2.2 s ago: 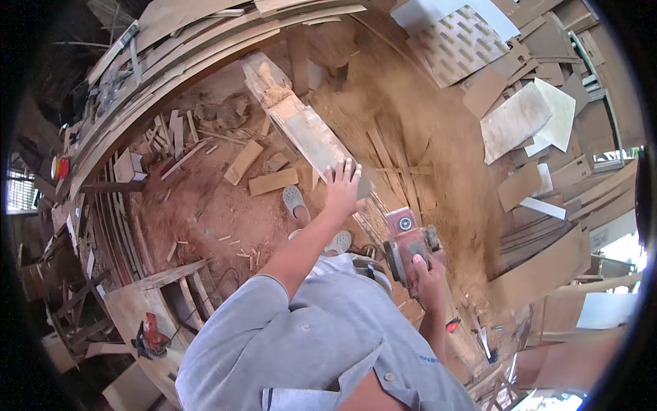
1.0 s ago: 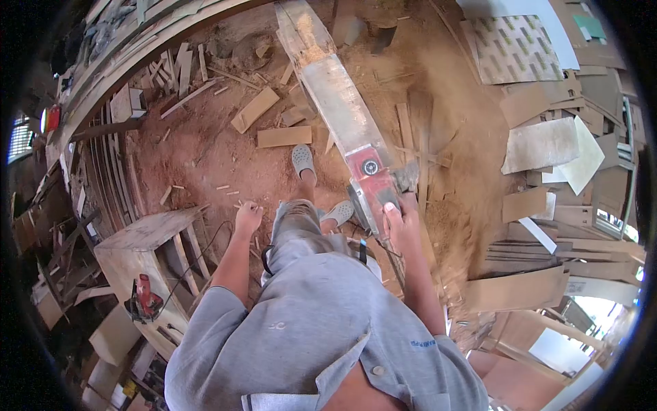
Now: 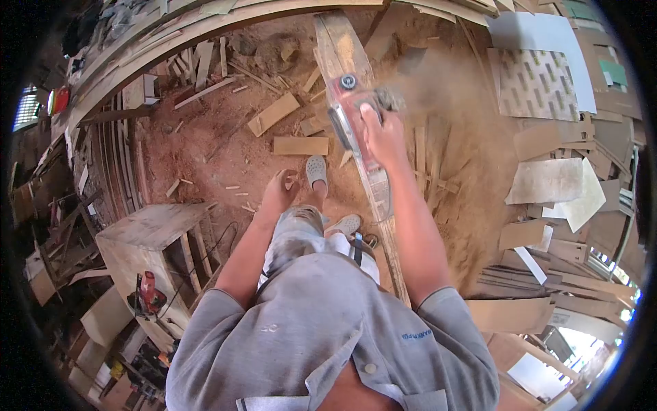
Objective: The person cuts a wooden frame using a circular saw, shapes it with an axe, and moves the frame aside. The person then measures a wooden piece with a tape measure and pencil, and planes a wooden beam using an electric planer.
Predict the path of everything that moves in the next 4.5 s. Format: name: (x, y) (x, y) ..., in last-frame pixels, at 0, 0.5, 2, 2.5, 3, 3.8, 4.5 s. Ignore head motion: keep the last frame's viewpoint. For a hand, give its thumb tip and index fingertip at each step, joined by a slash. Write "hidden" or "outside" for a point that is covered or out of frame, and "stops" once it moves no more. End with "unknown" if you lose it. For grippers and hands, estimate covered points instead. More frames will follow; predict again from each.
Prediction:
red electric planer: (355, 113) (363, 135) (363, 120) (408, 250) (406, 251) (358, 108) (416, 221)
left hand: (298, 182)/(294, 173) (312, 197)/(308, 189) (330, 177)/(328, 172) (423, 241)/(413, 241) (406, 226)/(404, 226) (336, 169)/(335, 175) (367, 193)/(360, 164)
right hand: (365, 108)/(366, 123) (375, 129)/(373, 142) (370, 108)/(370, 116) (415, 268)/(411, 263) (413, 268)/(412, 261) (365, 92)/(367, 108) (431, 230)/(424, 237)

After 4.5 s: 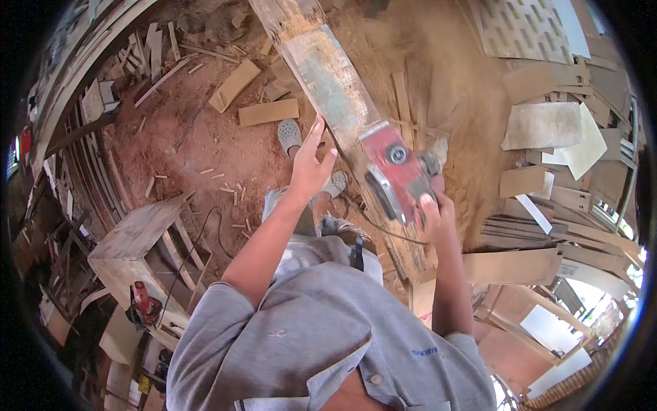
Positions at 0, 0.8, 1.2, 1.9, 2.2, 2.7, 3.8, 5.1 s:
red electric planer: (400, 180) (308, 22) (335, 75) (385, 141) (326, 55) (341, 14) (394, 228) (298, 56)
left hand: (333, 151)/(319, 117) (346, 160)/(317, 117) (346, 160)/(320, 117) (346, 161)/(319, 117) (348, 161)/(319, 116) (340, 160)/(319, 122) (390, 194)/(390, 195) (284, 128)/(288, 130)
right hand: (423, 190)/(415, 200) outside/(322, 20) (355, 52)/(360, 81) (409, 151)/(403, 168) (347, 31)/(350, 61) (352, 35)/(359, 41) (393, 245)/(404, 225) (300, 55)/(319, 58)

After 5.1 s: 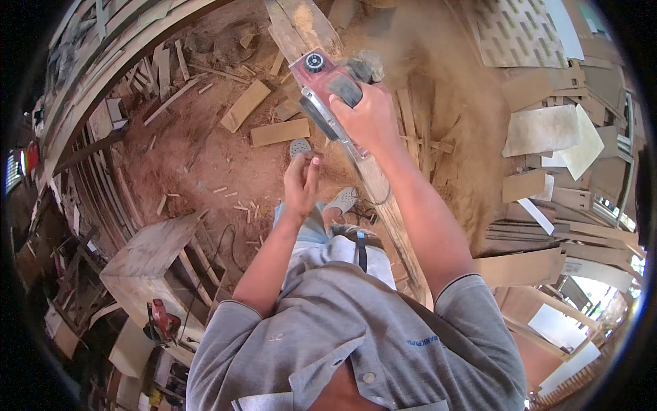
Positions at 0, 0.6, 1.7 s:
red electric planer: (332, 98) (323, 73) (407, 171)
left hand: (315, 160)/(318, 161) (339, 169)/(341, 167) (354, 185)/(350, 153)
right hand: (335, 98)/(349, 98) (320, 70)/(337, 71) (424, 179)/(419, 172)

